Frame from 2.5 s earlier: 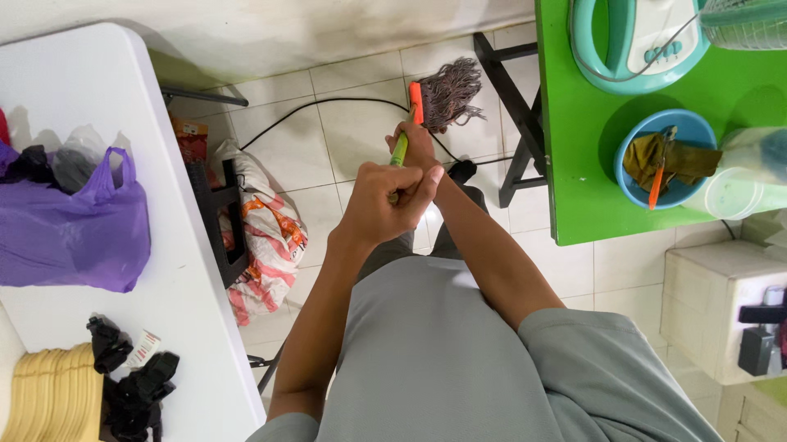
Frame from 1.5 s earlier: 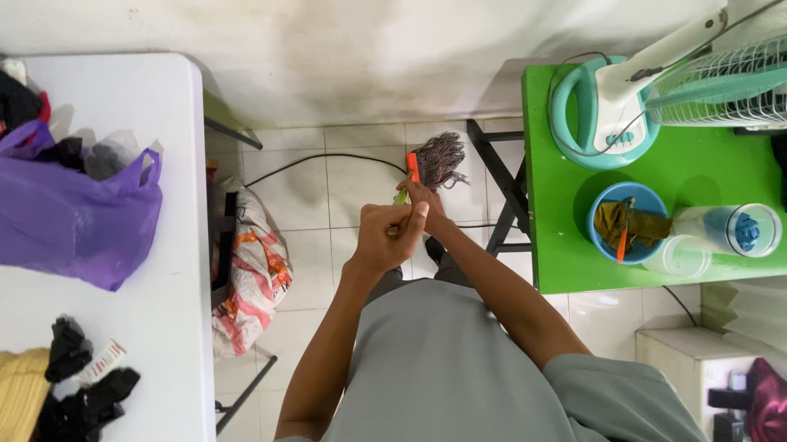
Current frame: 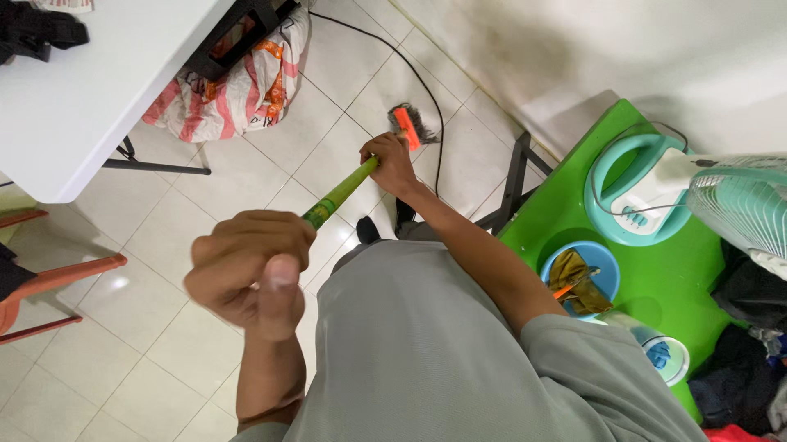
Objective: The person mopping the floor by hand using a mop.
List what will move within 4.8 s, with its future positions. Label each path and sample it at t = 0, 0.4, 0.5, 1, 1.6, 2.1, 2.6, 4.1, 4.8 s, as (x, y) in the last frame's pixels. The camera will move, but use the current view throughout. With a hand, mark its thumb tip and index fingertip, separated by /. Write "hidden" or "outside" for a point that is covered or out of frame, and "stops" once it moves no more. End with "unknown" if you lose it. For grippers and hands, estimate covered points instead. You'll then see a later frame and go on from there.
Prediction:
string mop with green handle and orange clamp: (366, 168) (345, 170) (338, 174) (332, 183) (344, 191) (353, 213) (362, 240) (295, 316) (300, 350)
left hand: (280, 254)/(262, 284) (283, 206)/(285, 237) (286, 212)/(286, 241) (309, 230)/(293, 256) (338, 247)/(314, 268) (341, 282)/(325, 308) (367, 343)/(354, 360) (300, 413)/(295, 401) (333, 357)/(333, 323)
right hand: (368, 162)/(366, 160) (325, 202)/(322, 190) (309, 218)/(308, 204) (315, 221)/(317, 212) (333, 231)/(337, 215) (334, 243)/(342, 236) (343, 266)/(360, 274) (289, 366)/(296, 364) outside

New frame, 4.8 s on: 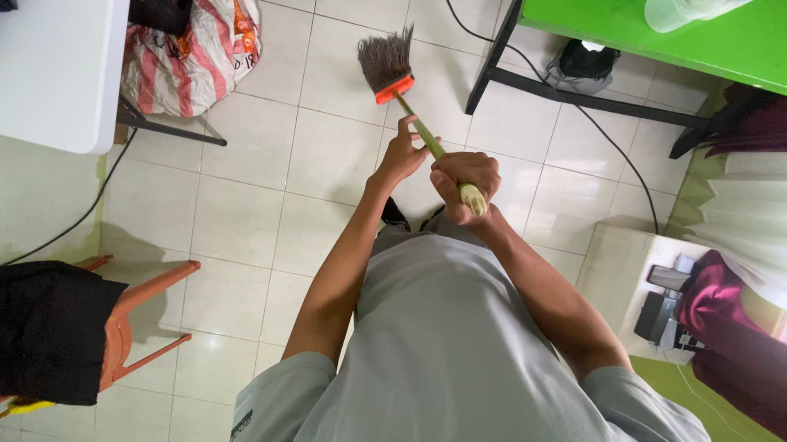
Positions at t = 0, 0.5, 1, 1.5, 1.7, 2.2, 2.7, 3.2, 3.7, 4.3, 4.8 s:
string mop with green handle and orange clamp: (397, 96) (437, 152) (449, 120) outside outside outside outside outside outside outside (471, 50)
left hand: (432, 146)/(414, 120) (463, 178)/(450, 169) (456, 140)/(449, 135) (404, 46)/(403, 44) (396, 34)/(396, 28) (404, 5)/outside (393, 12)/(394, 3) (398, 11)/(393, 3) (402, 5)/(391, 0) (439, 50)/(432, 41) (459, 111)/(454, 99)
right hand: (441, 174)/(445, 186) (494, 242)/(506, 255) (509, 239)/(525, 251) (445, 110)/(452, 117) (434, 76)/(442, 83) (445, 25)/(451, 31) (428, 14)/(432, 19) outside outside (466, 15)/(479, 20) (490, 108)/(500, 119)

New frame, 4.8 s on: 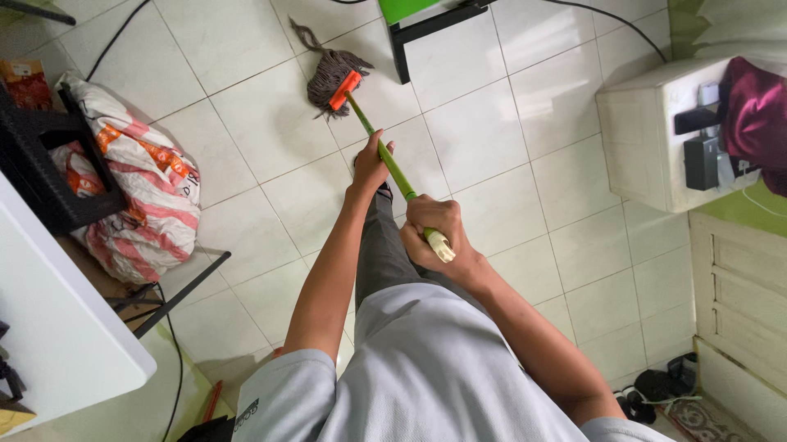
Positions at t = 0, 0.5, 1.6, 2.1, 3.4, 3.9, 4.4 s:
string mop with green handle and orange clamp: (362, 117) (396, 152) (351, 44) (345, 43) (329, 43) (326, 38) (350, 75)
left hand: (392, 144)/(381, 131) (424, 195)/(405, 173) (370, 102)/(354, 76) (371, 106)/(350, 75) (341, 132)/(344, 95) (356, 111)/(339, 74) (375, 130)/(355, 103)
right hand: (415, 222)/(430, 234) (440, 275)/(452, 285) (370, 159)/(382, 169) (349, 143)/(363, 158) (335, 175)/(346, 185) (325, 143)/(340, 157) (343, 162)/(361, 181)

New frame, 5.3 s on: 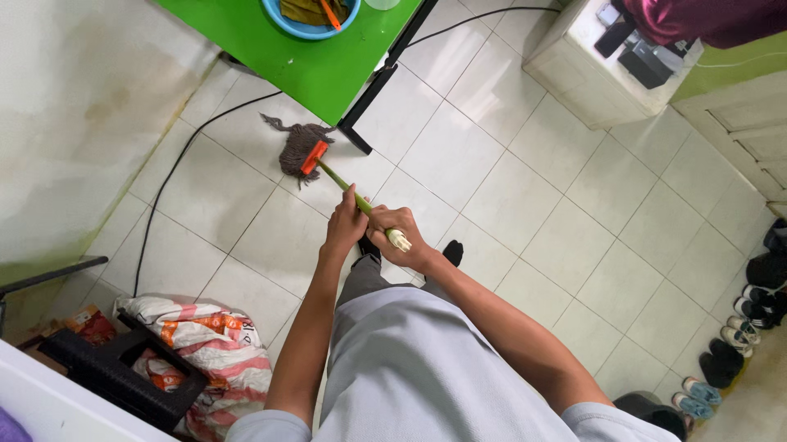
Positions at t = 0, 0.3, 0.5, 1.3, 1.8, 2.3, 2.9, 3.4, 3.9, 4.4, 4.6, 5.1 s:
string mop with green handle and orange clamp: (330, 172) (308, 154) (300, 152) (321, 165) (304, 154) (301, 154) (318, 169) (281, 160) (262, 166) (304, 206) (305, 209) (294, 206)
left hand: (369, 202)/(352, 186) (345, 191)/(329, 175) (333, 189)/(317, 172) (352, 198)/(341, 183) (343, 190)/(324, 179) (337, 182)/(317, 174) (354, 199)/(336, 191) (311, 194)/(309, 194) (300, 191)/(290, 188) (348, 215)/(338, 215) (352, 222)/(342, 221) (344, 219)/(332, 213)
right hand: (376, 231)/(385, 237) (351, 232)/(363, 234) (336, 233)/(352, 235) (346, 230)/(360, 236) (346, 234)/(360, 237) (334, 224)/(352, 226) (352, 237)/(365, 237) (312, 247)/(325, 244) (304, 247)/(319, 245) (359, 251)/(372, 245) (366, 262)/(379, 255) (357, 257)/(371, 257)

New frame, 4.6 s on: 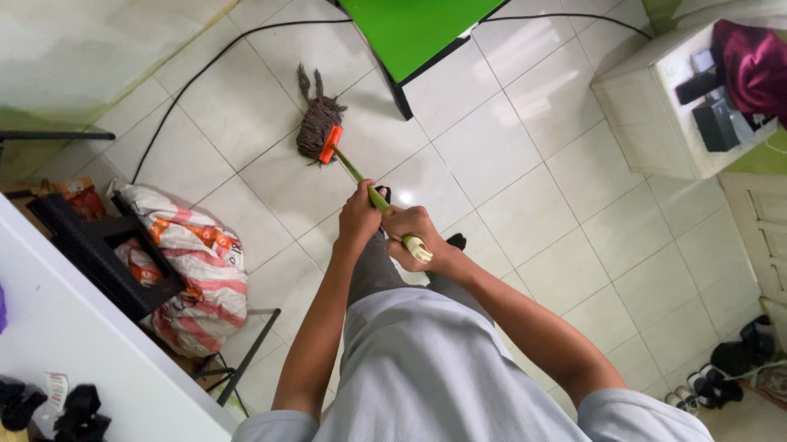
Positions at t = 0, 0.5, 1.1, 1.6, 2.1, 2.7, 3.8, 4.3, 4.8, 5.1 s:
string mop with green handle and orange clamp: (347, 163) (335, 155) (278, 96) (278, 90) (338, 112) (394, 142) (369, 84) (361, 87) (353, 94) (345, 105)
left hand: (385, 190)/(373, 185) (377, 184)/(365, 174) (327, 136)/(316, 122) (329, 132)/(313, 117) (378, 146)/(366, 133) (427, 178)/(419, 167) (375, 150)/(366, 120) (334, 180)/(342, 154) (365, 185)/(356, 208) (352, 197)/(337, 221)
right hand: (397, 240)/(413, 238) (389, 231)/(403, 237) (341, 182)/(349, 185) (331, 183)/(344, 182) (382, 193)/(392, 201) (439, 219)/(440, 233) (366, 180)/(373, 188) (339, 166)/(351, 161) (333, 174)/(347, 172) (321, 173)/(332, 178)

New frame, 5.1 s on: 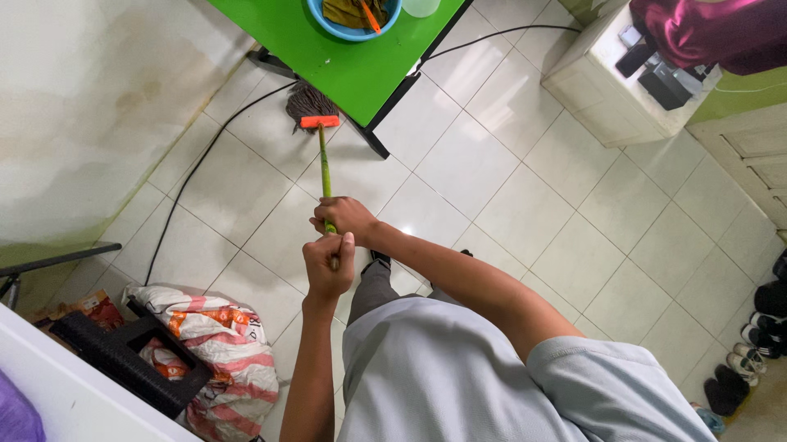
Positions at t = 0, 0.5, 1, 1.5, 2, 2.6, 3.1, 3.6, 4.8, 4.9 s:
string mop with green handle and orange clamp: (323, 158) (314, 170) (299, 148) (306, 159) (350, 208) (398, 251) (390, 241) (390, 237) (452, 346) (451, 343)
left hand: (349, 234)/(341, 259) (332, 253)/(328, 275) (326, 220)/(318, 244) (344, 224)/(338, 253) (392, 274)/(390, 302) (456, 319)/(456, 345) (450, 301)/(454, 325) (485, 295)/(483, 317) (562, 369)/(576, 390) (561, 369)/(575, 391)
right hand: (317, 223)/(328, 225) (305, 230)/(321, 237) (302, 206)/(314, 208) (308, 217)/(328, 219) (353, 265)/(372, 260) (402, 294)/(414, 287) (389, 272)/(405, 268) (411, 272)/(419, 264) (470, 342)/(468, 334) (469, 339)/(467, 331)

